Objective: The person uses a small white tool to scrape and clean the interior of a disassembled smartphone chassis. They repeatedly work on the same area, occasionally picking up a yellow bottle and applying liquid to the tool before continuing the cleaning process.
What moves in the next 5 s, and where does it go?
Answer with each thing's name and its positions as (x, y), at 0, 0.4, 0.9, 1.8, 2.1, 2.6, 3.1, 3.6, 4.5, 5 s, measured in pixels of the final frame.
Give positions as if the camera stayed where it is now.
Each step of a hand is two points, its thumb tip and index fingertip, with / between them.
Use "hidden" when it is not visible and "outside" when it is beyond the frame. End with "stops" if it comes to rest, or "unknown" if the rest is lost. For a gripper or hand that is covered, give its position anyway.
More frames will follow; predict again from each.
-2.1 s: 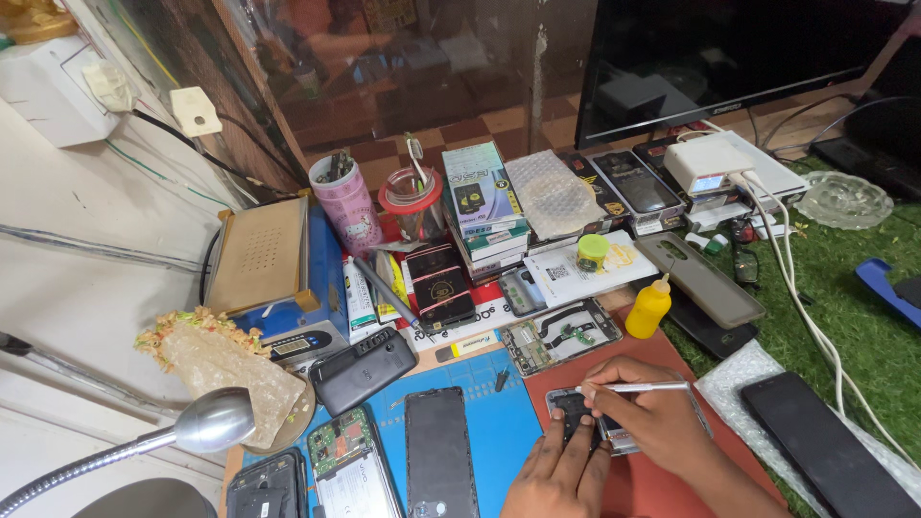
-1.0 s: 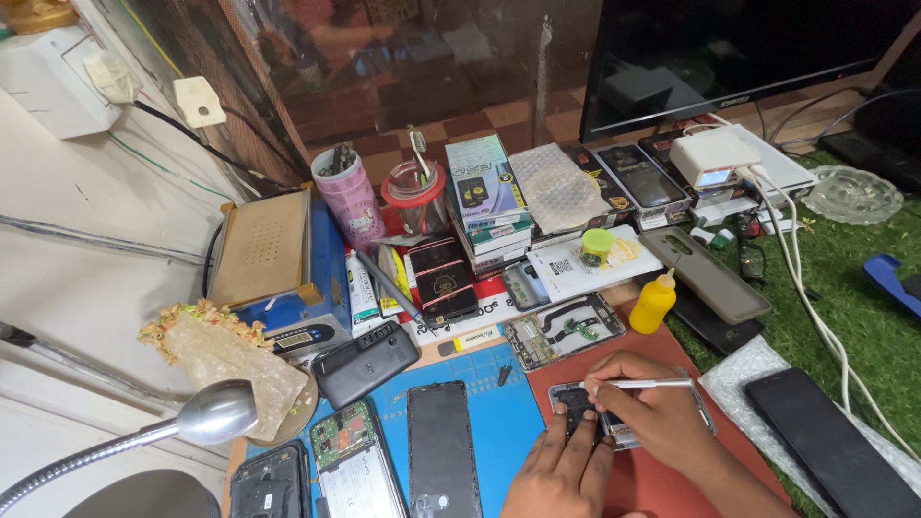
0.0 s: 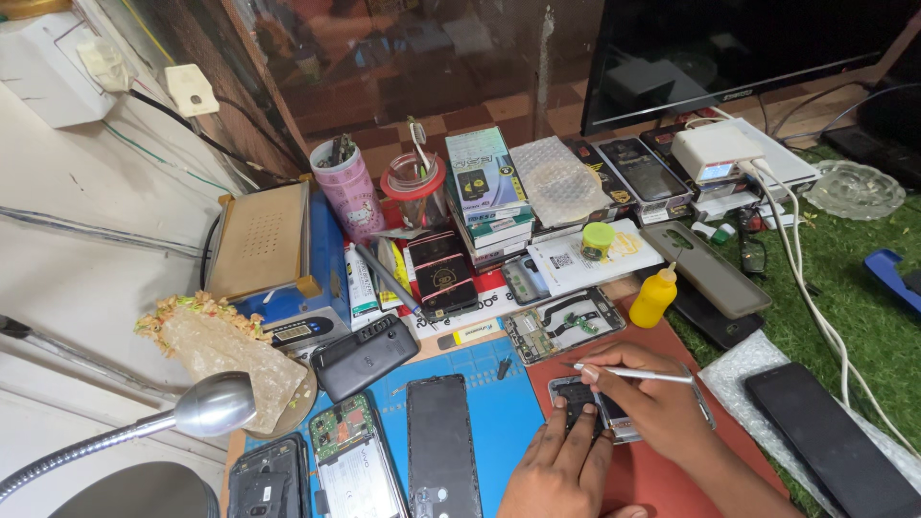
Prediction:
left hand: (645, 508)/(598, 431) (641, 500)/(597, 430) (629, 491)/(589, 432) (630, 491)/(590, 432) (630, 492)/(590, 433) (644, 507)/(602, 439) stops
right hand: (596, 375)/(587, 367) (604, 370)/(597, 365) (601, 381)/(593, 376) (601, 378)/(593, 371) (606, 378)/(604, 376) (599, 381)/(595, 375) (600, 380)/(598, 376) (595, 382)/(590, 374) (597, 381)/(595, 374) (606, 377)/(599, 374)

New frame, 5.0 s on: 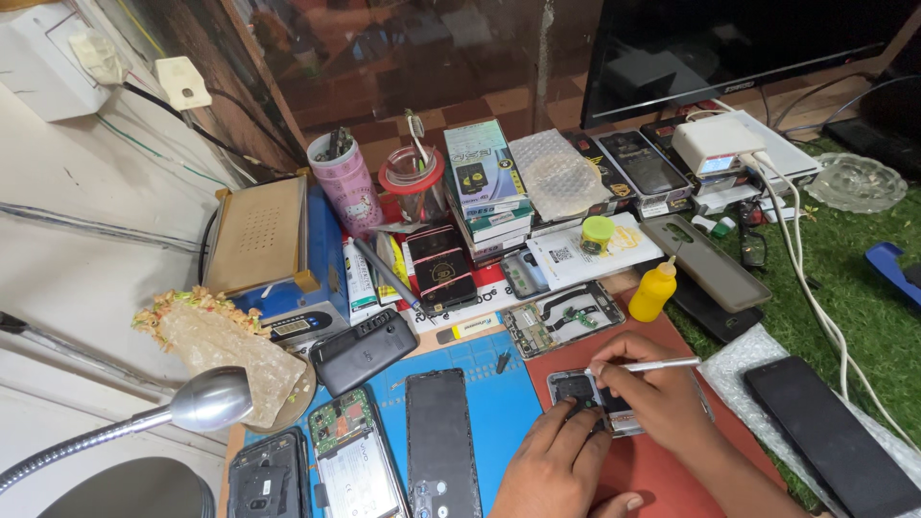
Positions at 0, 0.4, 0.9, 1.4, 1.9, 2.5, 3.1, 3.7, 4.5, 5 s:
slim white-silver scraper knife: (642, 366) (629, 371) (629, 386) (609, 396) (613, 392) (628, 387) (653, 381) (637, 384) (636, 390) (647, 369)
left hand: (641, 499)/(601, 433) (642, 498)/(602, 432) (643, 498)/(602, 432) (643, 497)/(605, 433) (644, 500)/(606, 431) (644, 498)/(606, 431) outside/(631, 517) outside/(628, 517) outside/(630, 517) (643, 500)/(596, 410)
right hand: (605, 371)/(599, 368) (595, 377)/(589, 371) (586, 368)/(583, 355) (581, 371)/(581, 363) (578, 374)/(581, 360) (591, 362)/(603, 354) (619, 360)/(591, 373) (608, 379)/(601, 380) (602, 389)/(598, 390) (616, 361)/(608, 354)

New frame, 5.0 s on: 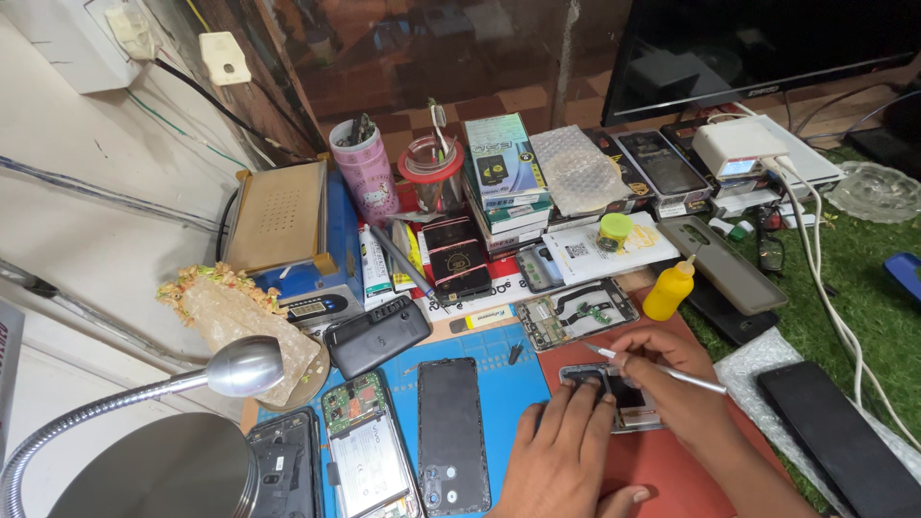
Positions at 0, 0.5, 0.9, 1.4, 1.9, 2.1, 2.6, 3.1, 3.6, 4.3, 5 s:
left hand: (647, 496)/(603, 407) (643, 490)/(577, 389) (649, 506)/(605, 419) stops
right hand: (624, 359)/(616, 353) (620, 361)/(614, 348) (612, 376)/(613, 367) stops

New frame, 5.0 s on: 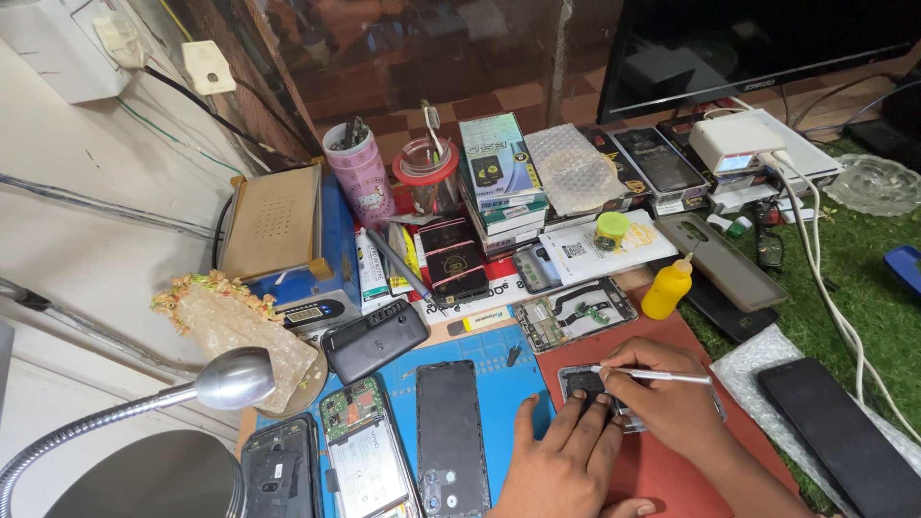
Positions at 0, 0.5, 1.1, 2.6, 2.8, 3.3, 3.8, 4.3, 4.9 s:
slim white-silver scraper knife: (649, 374) (649, 382) (624, 391) (663, 391) (683, 377) (673, 369) (742, 314) (732, 339) (726, 443)
yellow squeeze bottle: (668, 289) (668, 289) (668, 289) (668, 289) (668, 289) (668, 289) (668, 289) (684, 302) (688, 419)
left hand: (651, 505)/(606, 419) (653, 504)/(607, 421) (652, 505)/(606, 425) (636, 511)/(640, 466) (652, 517)/(624, 436) (649, 517)/(608, 428) (648, 515)/(609, 428) (648, 515)/(609, 428) (650, 511)/(615, 432)
right hand: (611, 375)/(610, 368) (604, 366)/(595, 351) (596, 366)/(588, 354) (630, 365)/(599, 361) (661, 337)/(623, 349) (626, 370)/(624, 360) (684, 298)/(730, 280) (678, 327)/(698, 288) (682, 446)/(693, 397)

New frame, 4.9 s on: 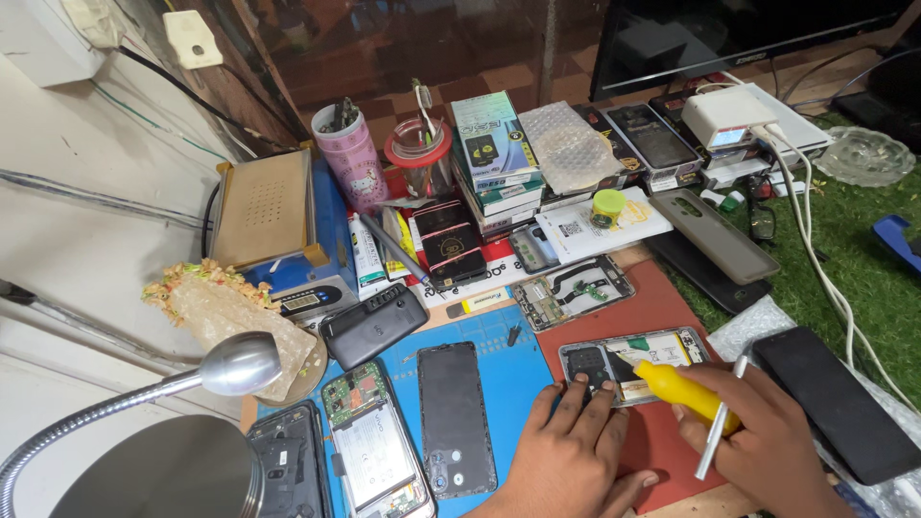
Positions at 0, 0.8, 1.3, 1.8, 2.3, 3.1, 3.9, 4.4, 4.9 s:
slim white-silver scraper knife: (722, 413) (708, 402) (709, 406) (735, 403) (757, 408) (706, 286) (666, 330) (668, 330) (668, 345)
yellow squeeze bottle: (685, 391) (673, 386) (676, 388) (696, 387) (718, 389) (668, 276) stops
right hand: (680, 418)/(690, 370) (669, 409)/(672, 370) (673, 412)/(676, 377) (698, 413)/(702, 399) (713, 417)/(722, 385) (662, 293)/(693, 267) (624, 329)/(611, 331) (628, 348)/(620, 340) (618, 349)/(624, 343)

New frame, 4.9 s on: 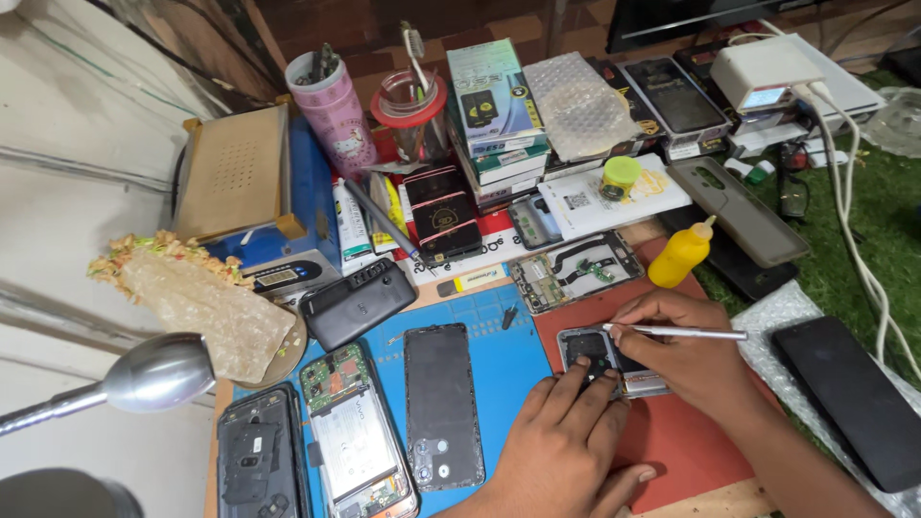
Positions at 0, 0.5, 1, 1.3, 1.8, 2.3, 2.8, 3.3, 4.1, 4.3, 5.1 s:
slim white-silver scraper knife: (673, 331) (667, 340) (670, 355) (668, 352) (665, 354) (667, 356) (670, 356) (671, 360) (675, 366) (692, 350) (667, 363)
right hand: (620, 333)/(626, 327) (613, 336)/(622, 331) (615, 354)/(623, 342) (614, 352)/(620, 341) (614, 354)/(619, 341) (613, 354)/(621, 343) (616, 354)/(625, 343) (618, 357)/(629, 345) (622, 355)/(636, 342) (634, 337)/(644, 329) (620, 360)/(618, 343)

